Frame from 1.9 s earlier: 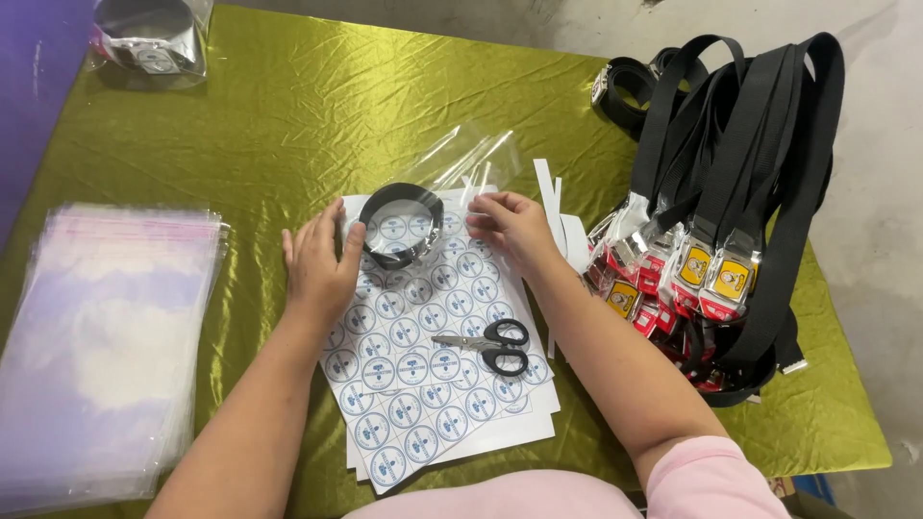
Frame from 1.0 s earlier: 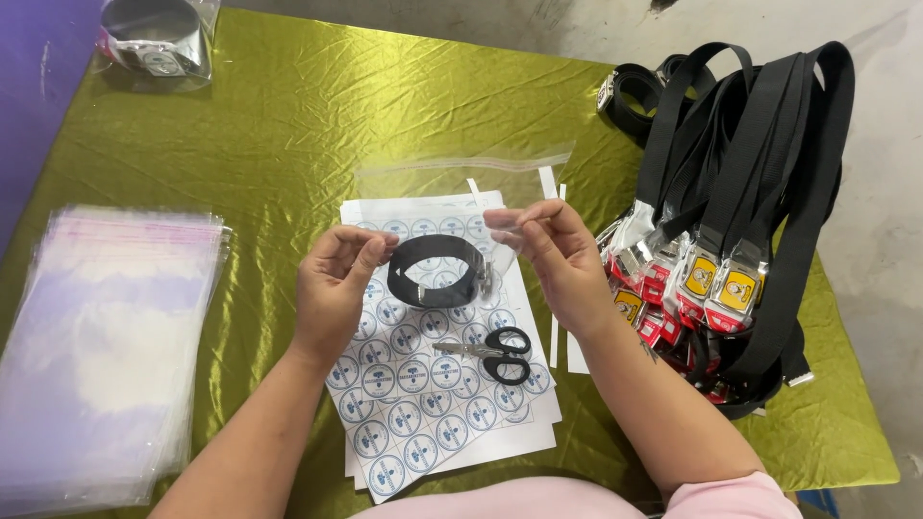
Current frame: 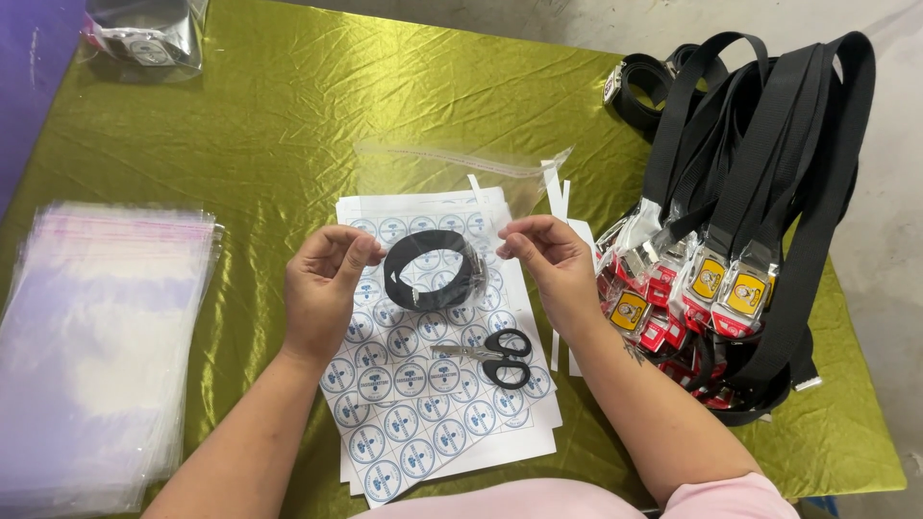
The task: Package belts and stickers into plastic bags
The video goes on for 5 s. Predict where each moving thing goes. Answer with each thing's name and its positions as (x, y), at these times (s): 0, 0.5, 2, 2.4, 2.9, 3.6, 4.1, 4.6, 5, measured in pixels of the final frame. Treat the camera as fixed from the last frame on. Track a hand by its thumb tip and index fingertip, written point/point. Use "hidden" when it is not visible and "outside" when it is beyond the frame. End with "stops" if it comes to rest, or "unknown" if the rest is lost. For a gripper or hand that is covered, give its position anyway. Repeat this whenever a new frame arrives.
coiled black belt in clear bag: (436, 261) (433, 262) (439, 229) (439, 250) (440, 257) (438, 235) (388, 187) outside outside
left hand: (369, 238)/(372, 239) (359, 235)/(366, 248) (304, 228)/(418, 230) (389, 240)/(415, 234) (404, 250)/(404, 243) (399, 252)/(396, 237) (349, 213)/(345, 193) outside (58, 16)/(65, 9)
right hand: (509, 237)/(507, 226) (519, 235)/(531, 220) (531, 233)/(522, 238) (517, 235)/(494, 239) (477, 266)/(474, 244) (489, 248)/(480, 233) (472, 262)/(465, 241) (481, 283)/(474, 263) (486, 302)/(477, 280)

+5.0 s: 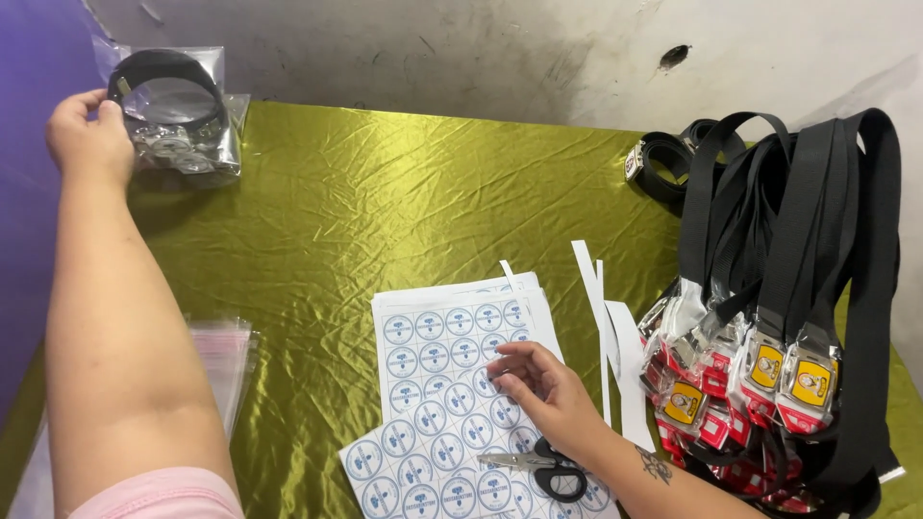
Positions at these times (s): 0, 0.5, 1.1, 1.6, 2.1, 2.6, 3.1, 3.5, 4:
coiled black belt in clear bag: (169, 101) (211, 109) stops
black-handled scissors: (541, 466) (541, 466) (541, 466) (541, 466) (525, 414) (522, 400) (523, 392) stops
left hand: (106, 103)/(113, 96) (117, 54)/(91, 40) (221, 73)/(180, 39) (454, 222)/(437, 196) (454, 371)/(433, 317) (458, 351)/(444, 299) (443, 338)/(428, 299) stops
right hand: (504, 380)/(494, 355) (511, 364)/(501, 340) (511, 364)/(501, 342) (494, 349)/(488, 325) (527, 387)/(529, 374) (528, 386)/(534, 373) (527, 379)/(531, 368) (567, 366)/(568, 354) (713, 311)/(729, 289)

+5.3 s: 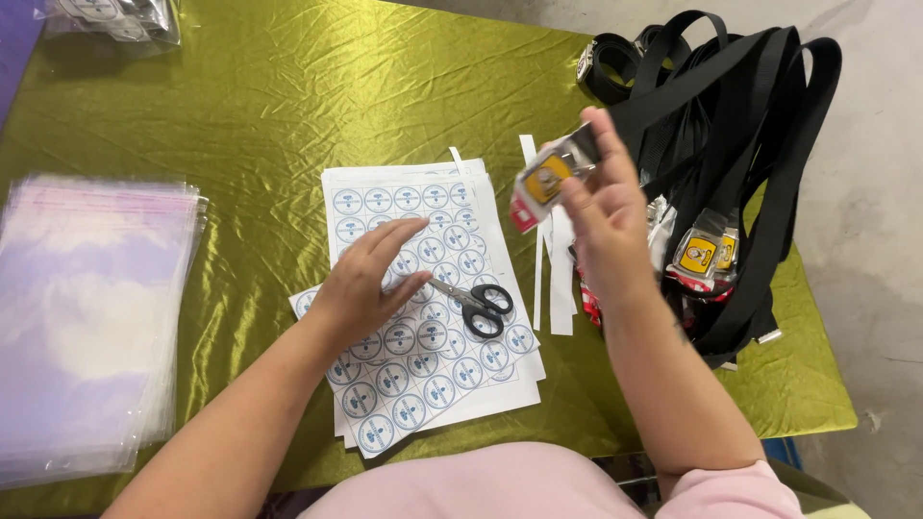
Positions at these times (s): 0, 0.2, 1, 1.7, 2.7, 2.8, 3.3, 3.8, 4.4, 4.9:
black belt with yellow buckle and red tag: (635, 115) (544, 137) (479, 230) (451, 305) (408, 324) (408, 324) (377, 256) (353, 274) (391, 284) (374, 284)
left hand: (426, 272)/(426, 222) (438, 284)/(437, 218) (315, 192)/(292, 179) (335, 210)/(315, 188) (410, 300)/(423, 274) (413, 307)/(432, 282) (346, 262)/(363, 246) (414, 323)/(419, 326) (414, 299)/(427, 293) unknown
right hand: (566, 188)/(591, 121) (445, 262)/(450, 184) (581, 195)/(586, 184) (486, 249)/(480, 233) (467, 283)/(433, 259) (466, 285)/(428, 263) (491, 257)/(491, 251) (520, 267)/(511, 255) (508, 270)/(490, 276) (497, 275)/(483, 276)

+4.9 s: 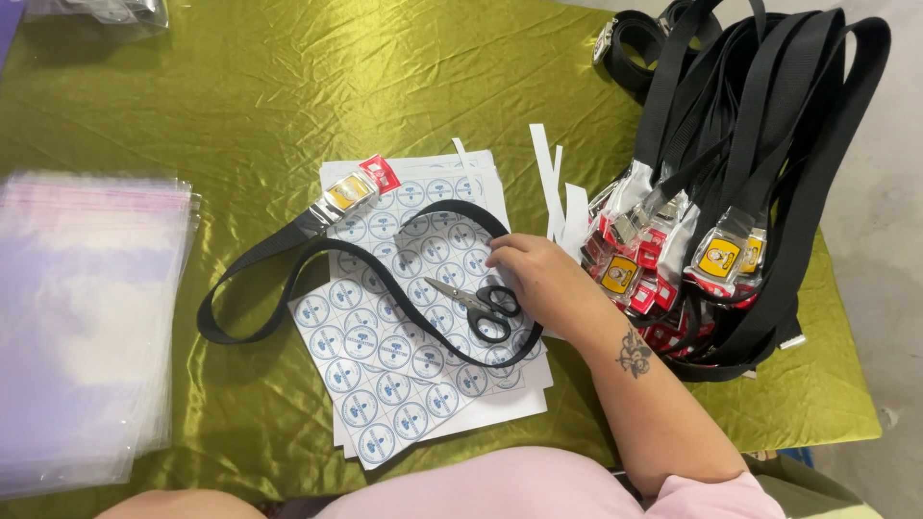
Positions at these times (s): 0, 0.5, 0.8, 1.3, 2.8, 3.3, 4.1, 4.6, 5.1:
black-handled scissors: (477, 306) (477, 306) (477, 306) (479, 276) (480, 337) stops
black belt with yellow buckle and red tag: (382, 274) (384, 276) (391, 282) (412, 266) (418, 270) (402, 249) (428, 256) (411, 251) (418, 252)
right hand: (508, 265)/(494, 266) (505, 257)/(493, 248) (521, 249)/(523, 231) (483, 203)/(476, 191) (399, 214)/(429, 200) (479, 275)/(463, 271) (497, 274)/(485, 271) (461, 303)/(441, 291) (487, 287)/(471, 277)

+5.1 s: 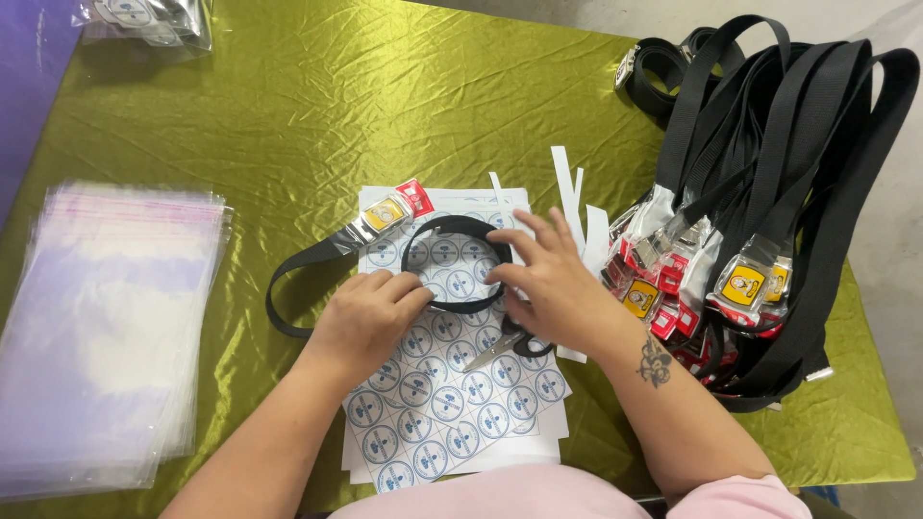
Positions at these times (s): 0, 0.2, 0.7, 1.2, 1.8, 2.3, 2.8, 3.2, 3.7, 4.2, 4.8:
black belt with yellow buckle and red tag: (436, 261) (439, 258) (452, 261) (448, 255) (423, 269) (431, 269) (444, 273) (440, 274) (441, 277) (458, 250) (461, 229)
left hand: (416, 304)/(422, 297) (411, 300)/(426, 290) (353, 280)/(356, 274) (357, 258)/(361, 241) (362, 255)/(364, 222) (293, 244)/(302, 198) (367, 282)/(388, 242) (375, 274)/(384, 227) (390, 264)/(380, 216) (388, 274)/(396, 235) (239, 242)/(217, 212)
right hand: (502, 298)/(487, 288) (468, 302)/(455, 294) (520, 280)/(508, 276) (469, 294)/(453, 285) (433, 337)/(429, 311) (465, 317)/(453, 313) (499, 312)/(484, 308) (460, 310)/(438, 299) (448, 334)/(443, 310) (505, 273)/(495, 281) (459, 275)/(461, 262)

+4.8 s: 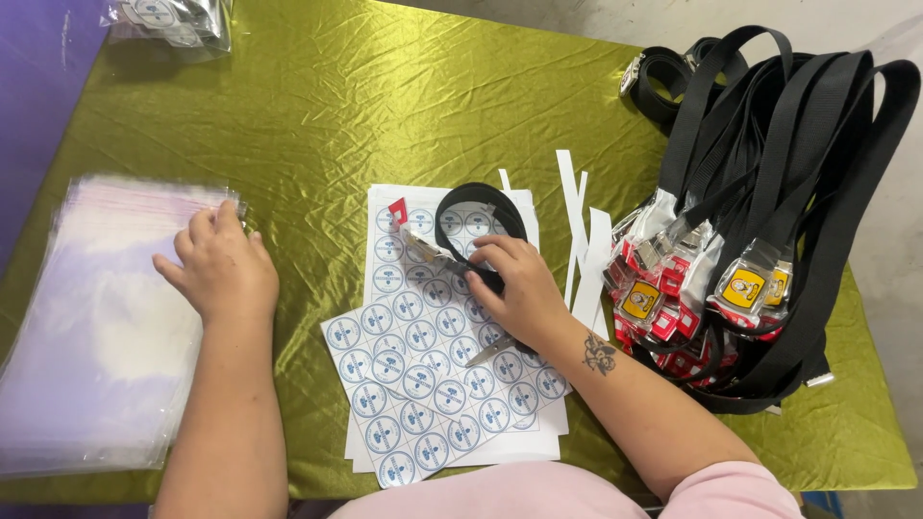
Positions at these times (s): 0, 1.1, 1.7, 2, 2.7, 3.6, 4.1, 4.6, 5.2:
black belt with yellow buckle and red tag: (472, 231) (478, 221) (470, 246) (470, 247) (463, 257) (470, 235) (466, 235) (451, 240) (452, 239)
empty clear plastic bag: (123, 324) (312, 162) (298, 186) (298, 186) (298, 186) (303, 179) (288, 181) (294, 182) (347, 182)
left hand: (253, 239)/(233, 209) (376, 253)/(384, 256) (427, 284)/(430, 267) (402, 270)/(408, 262) (414, 284)/(434, 255) (388, 255)/(374, 231) (348, 234)/(342, 207) (348, 244)/(345, 245) (352, 237)/(360, 235)
right hand: (468, 276)/(471, 264) (480, 262)/(474, 245) (467, 296)/(465, 277) (488, 297)/(480, 286) (515, 281)/(498, 287) (475, 264)/(482, 246) (470, 269)/(488, 253) (471, 268)/(481, 257) (472, 269)/(482, 258)

